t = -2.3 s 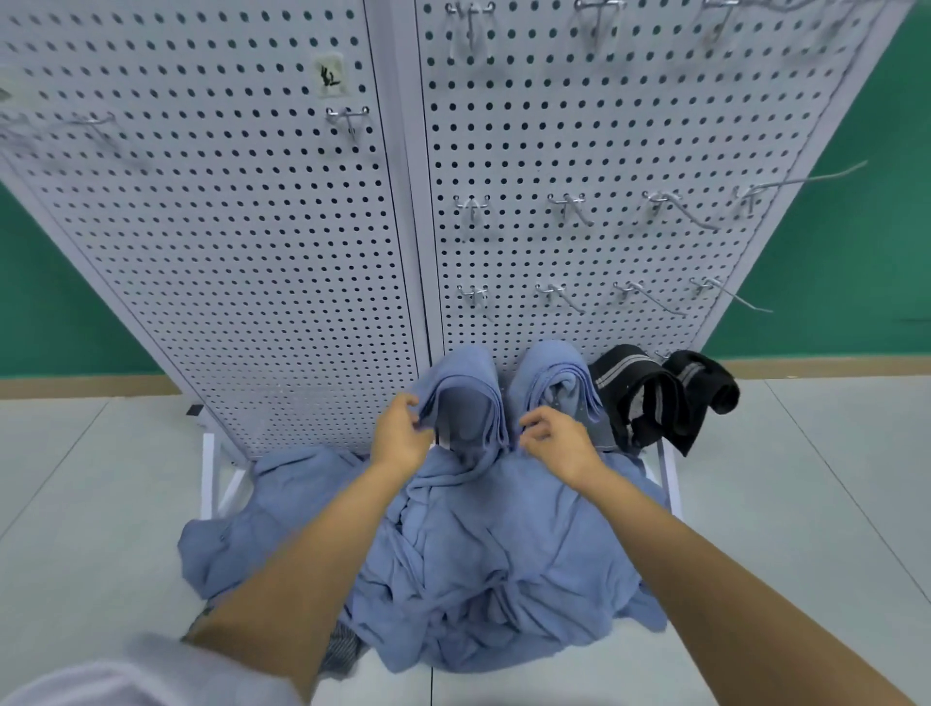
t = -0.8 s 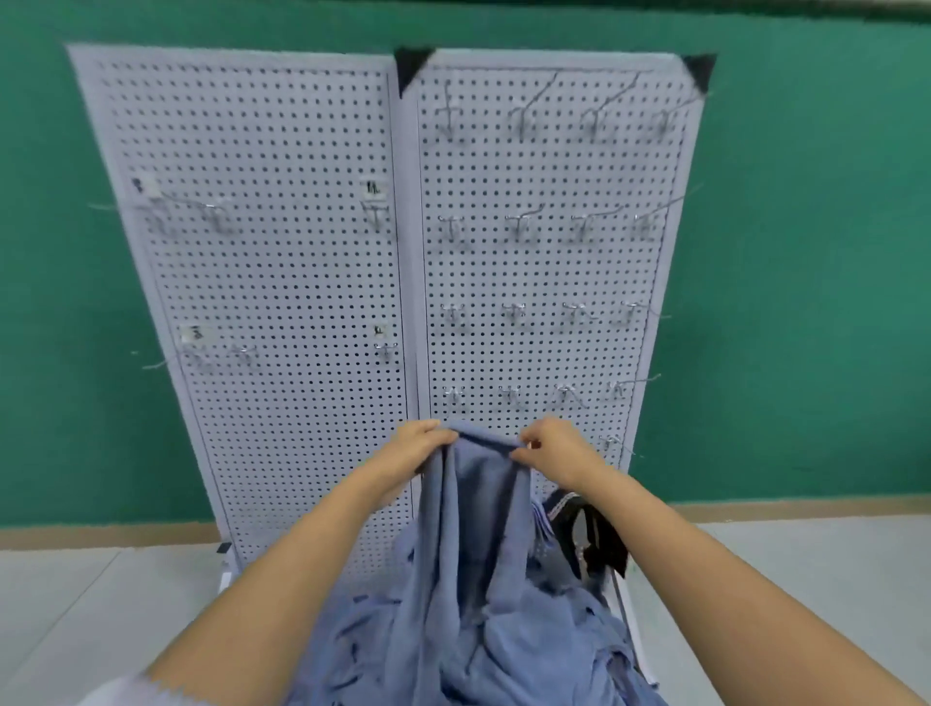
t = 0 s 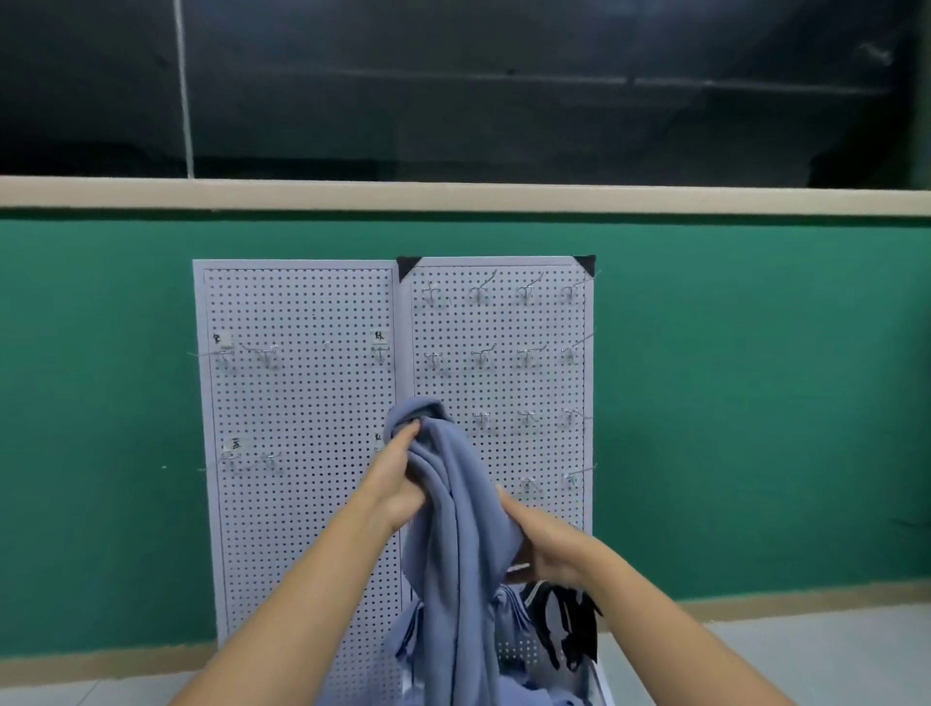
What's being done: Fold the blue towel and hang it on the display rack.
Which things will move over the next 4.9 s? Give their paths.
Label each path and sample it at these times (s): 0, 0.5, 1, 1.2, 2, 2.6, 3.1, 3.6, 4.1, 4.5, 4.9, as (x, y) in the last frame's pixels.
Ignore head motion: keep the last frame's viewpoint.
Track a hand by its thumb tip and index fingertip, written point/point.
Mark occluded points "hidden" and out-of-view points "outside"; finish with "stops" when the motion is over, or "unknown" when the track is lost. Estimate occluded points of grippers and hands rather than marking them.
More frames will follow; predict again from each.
blue towel: (455, 546) (427, 525) (459, 523) (460, 523) (452, 559) (449, 553) (439, 604) (439, 616) (452, 623) (464, 634) (462, 547)
left hand: (423, 423)/(440, 428) (393, 435)/(413, 437) (367, 432)/(365, 449) (351, 422)/(361, 428) (362, 438)/(364, 440) (366, 503)/(363, 505) (374, 521)/(372, 528) (437, 530)/(448, 539) (440, 554)/(452, 553) (432, 556)/(438, 552) (417, 598)/(419, 627)
right hand: (491, 484)/(469, 527) (474, 485)/(470, 496) (532, 408)/(522, 421) (535, 402)/(531, 406) (533, 429)/(546, 437) (529, 488)/(526, 489) (507, 508)/(515, 516) (444, 547)/(439, 541) (457, 581)/(466, 571) (460, 553)/(481, 563) (461, 472)/(462, 486)

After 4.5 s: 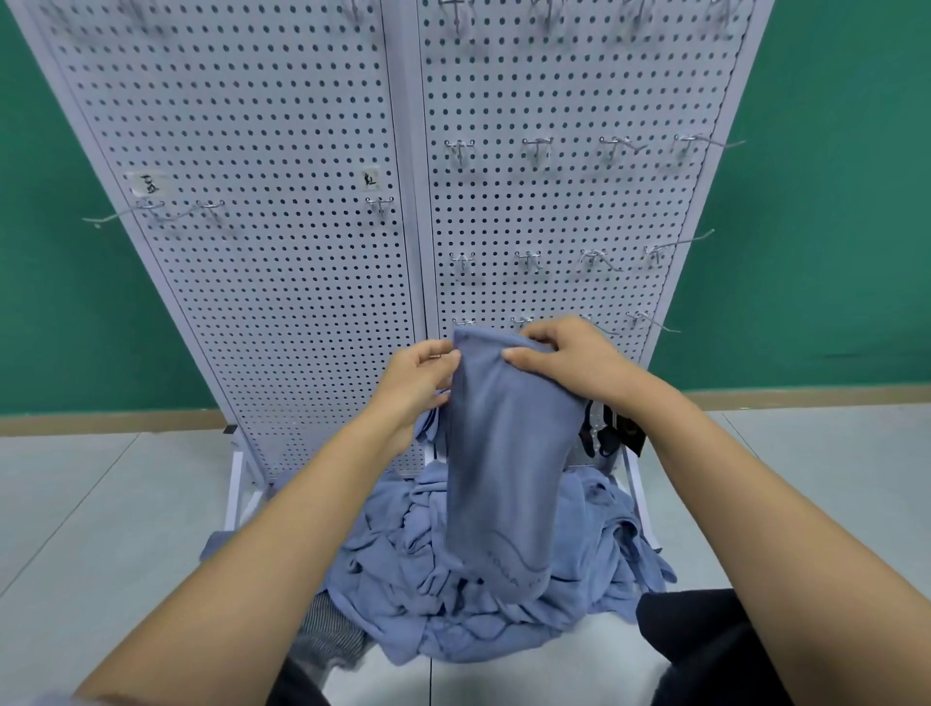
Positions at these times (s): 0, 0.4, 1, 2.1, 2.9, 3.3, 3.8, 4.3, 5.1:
blue towel: (505, 454) (512, 349) (515, 375) (470, 419) (458, 381) (504, 364) (602, 330) (641, 367) (683, 316)
left hand: (458, 354)/(467, 348) (438, 401)/(442, 432) (430, 457)/(429, 465) (360, 406)/(361, 412) (288, 343)/(306, 377) (377, 423)/(381, 408) (620, 379)/(581, 342) (638, 327)/(628, 319) (648, 317)/(660, 303)
right hand: (503, 353)/(533, 368) (516, 221)/(516, 250) (560, 244)/(557, 265) (594, 373)/(580, 378) (621, 335)/(607, 357) (615, 279)/(612, 263) (642, 217)/(643, 204) (699, 357)/(682, 322) (699, 321)/(687, 303)

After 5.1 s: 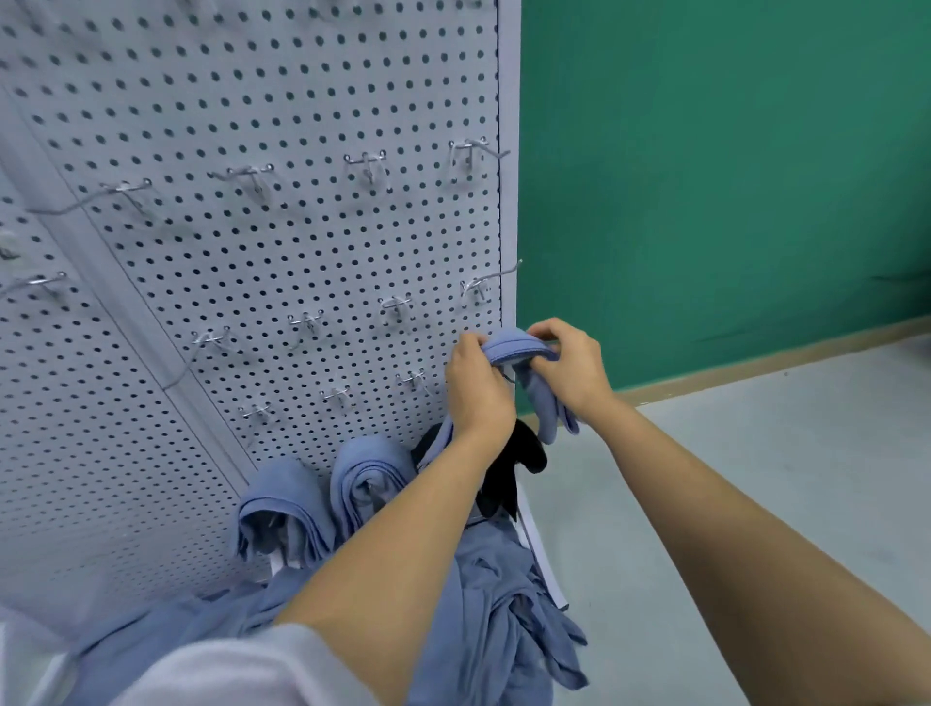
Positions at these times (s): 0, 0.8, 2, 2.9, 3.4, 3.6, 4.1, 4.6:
blue towel: (518, 364) (511, 399) (488, 432) stops
blue towel: hidden hidden (378, 634) (232, 679) outside outside (52, 633) (154, 662)
left hand: (480, 370)/(490, 349) (490, 427)/(481, 401) (321, 637)/(324, 624) (245, 555)/(233, 560) (169, 682)/(209, 652) (52, 568)/(105, 563) outside outside
right hand: (543, 362)/(526, 341) (533, 419)/(538, 412) (438, 625)/(437, 632) (327, 561)/(347, 563) (146, 533)/(127, 477) (165, 523)/(201, 468) (167, 516)/(163, 548) (307, 447)/(332, 513)

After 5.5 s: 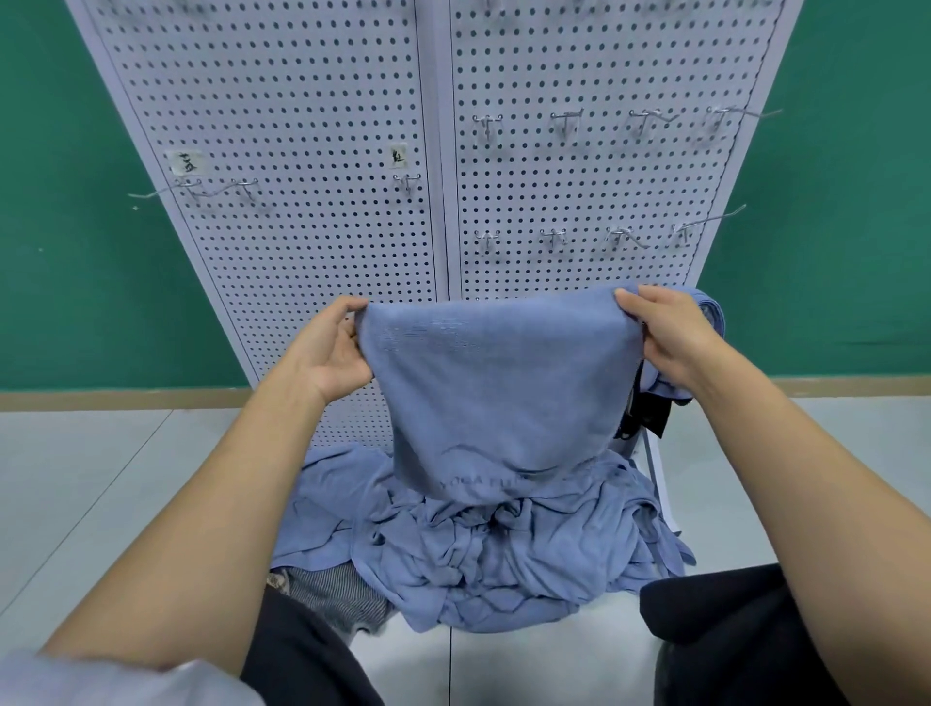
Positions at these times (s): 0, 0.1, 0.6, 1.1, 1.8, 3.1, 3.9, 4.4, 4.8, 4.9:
blue towel: (499, 390) (495, 396) (491, 388) (494, 409) (498, 416) (529, 412) (549, 291) (519, 366) (476, 366) (475, 346)
left hand: (380, 304)/(385, 312) (381, 307)/(386, 313) (374, 330)/(379, 307) (376, 356)/(382, 324) (394, 333)/(394, 342) (484, 324)/(502, 319) (488, 385)/(514, 429) (419, 360)/(436, 373) (349, 345)/(361, 344) (340, 341)/(351, 323)
right hand: (612, 292)/(617, 308) (614, 294)/(634, 312) (612, 302)/(614, 303) (607, 330)/(604, 305) (589, 324)/(606, 328) (531, 352)/(554, 361) (602, 187)/(591, 212) (622, 278)/(598, 293) (593, 345)/(576, 335) (599, 340)/(584, 321)

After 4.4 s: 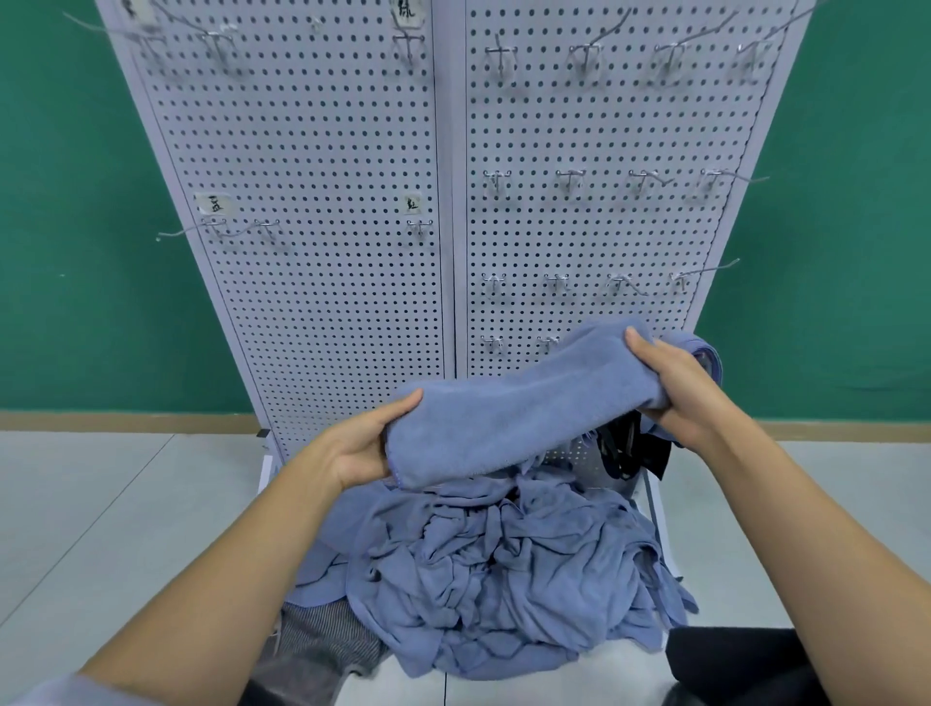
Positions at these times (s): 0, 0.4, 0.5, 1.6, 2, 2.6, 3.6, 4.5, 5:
blue towel: (524, 408) (479, 407) (478, 389) (611, 361) (639, 331) (676, 377) (634, 354) (626, 362) (626, 362)
left hand: (427, 399)/(443, 411) (360, 382)/(371, 381) (352, 378)/(363, 362) (485, 409)/(492, 382) (622, 378)/(591, 338) (637, 369)/(631, 366) (610, 374)/(592, 358) (528, 481)/(531, 479) (514, 525)/(523, 525)
right hand: (623, 327)/(599, 340) (595, 390)/(579, 379) (601, 385)/(587, 366) (626, 298)/(626, 272) (663, 276)/(661, 252) (651, 405)/(651, 363) (639, 378)/(647, 369) (601, 499)/(606, 507) (571, 526)/(558, 522)

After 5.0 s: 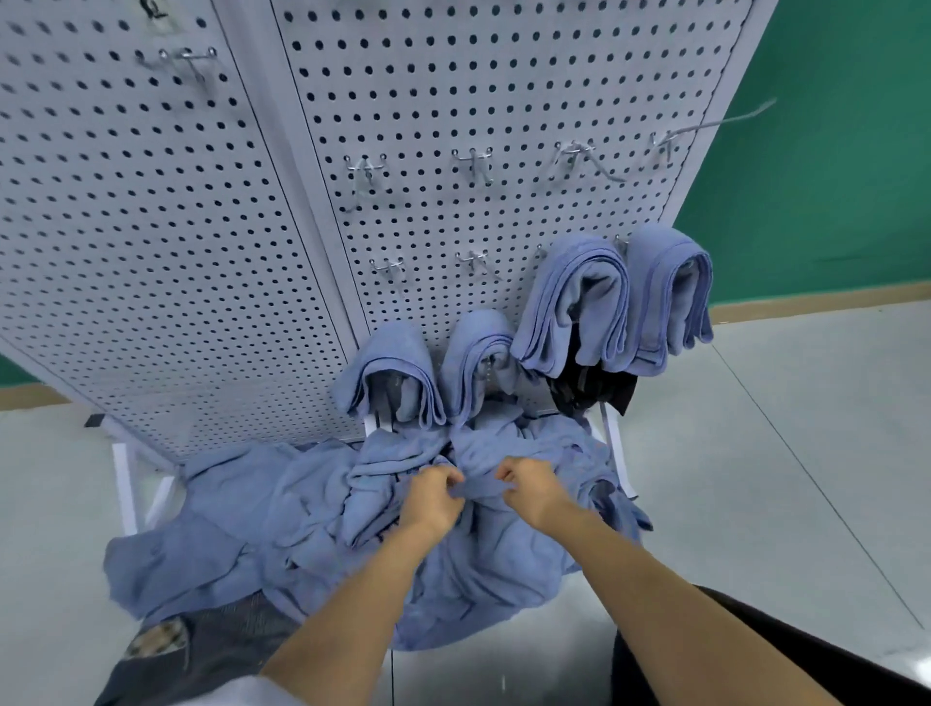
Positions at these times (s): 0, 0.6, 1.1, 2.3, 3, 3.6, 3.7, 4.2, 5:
blue towel: (483, 502) (480, 520) (409, 541) (442, 445) (415, 518) (401, 509) (381, 526) (377, 493) (366, 525)
left hand: (449, 495)/(461, 490) (464, 472)/(464, 475) (419, 419)/(406, 454) (358, 433)/(365, 486) (220, 354)/(264, 388) (156, 343)/(170, 350) (110, 336)/(142, 335) (125, 380)/(153, 382) (137, 417)/(135, 388)
right hand: (517, 488)/(503, 480) (500, 499)/(511, 496) (494, 443)/(549, 424) (409, 341)/(394, 348) (423, 354)/(406, 354) (506, 318)/(479, 320) (531, 316)/(497, 324) (553, 321)/(528, 314) (547, 362)/(543, 338)

